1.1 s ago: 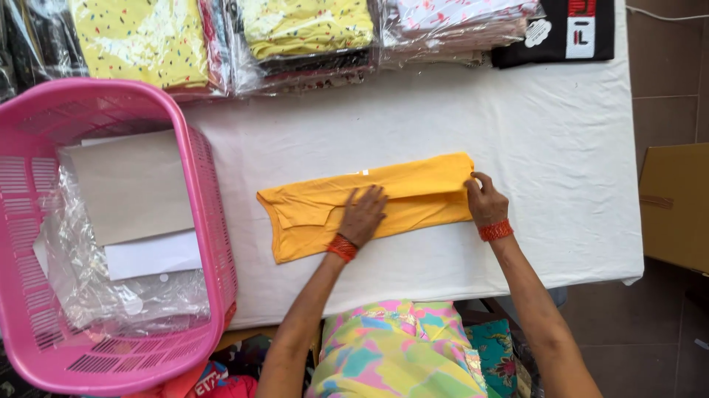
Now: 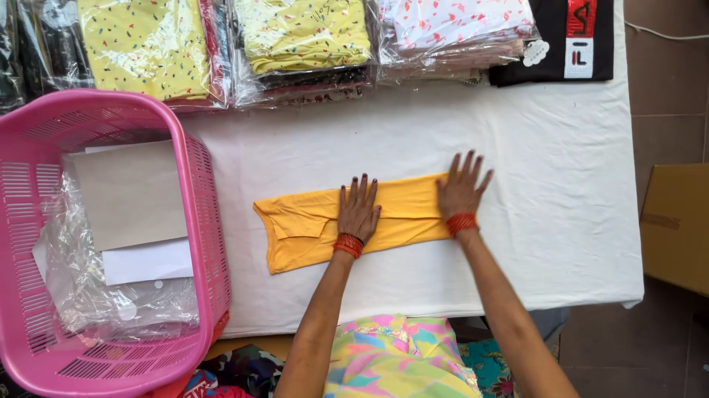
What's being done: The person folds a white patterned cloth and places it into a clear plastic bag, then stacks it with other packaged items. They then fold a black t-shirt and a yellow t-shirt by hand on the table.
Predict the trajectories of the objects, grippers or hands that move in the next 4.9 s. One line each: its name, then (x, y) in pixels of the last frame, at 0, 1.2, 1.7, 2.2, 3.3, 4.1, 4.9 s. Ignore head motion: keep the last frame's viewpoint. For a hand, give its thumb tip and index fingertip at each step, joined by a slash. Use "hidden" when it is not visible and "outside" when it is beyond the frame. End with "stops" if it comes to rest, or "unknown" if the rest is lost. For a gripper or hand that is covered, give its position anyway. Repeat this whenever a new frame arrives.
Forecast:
yellow t-shirt with cartoon duck print: (360, 219) (361, 220) (355, 227) (306, 230) (292, 220) (289, 222) (300, 223)
left hand: (379, 205)/(374, 179) (331, 221)/(306, 200) (353, 220)/(351, 194) outside outside (231, 243)/(237, 239) (288, 250)/(294, 249)
right hand: (433, 177)/(452, 151) (452, 201)/(473, 204) (443, 207)/(447, 199) (286, 228)/(301, 208) (325, 184)/(336, 180) (310, 188)/(315, 182) (281, 196)/(285, 192)

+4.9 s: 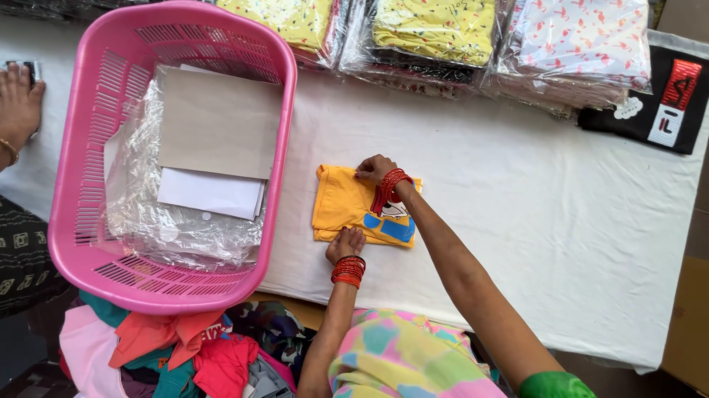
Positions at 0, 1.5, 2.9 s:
left hand: (345, 228)/(348, 229) (334, 233)/(329, 239) (359, 209)/(366, 220)
right hand: (356, 174)/(359, 172) (342, 169)/(343, 170) (404, 204)/(409, 197)

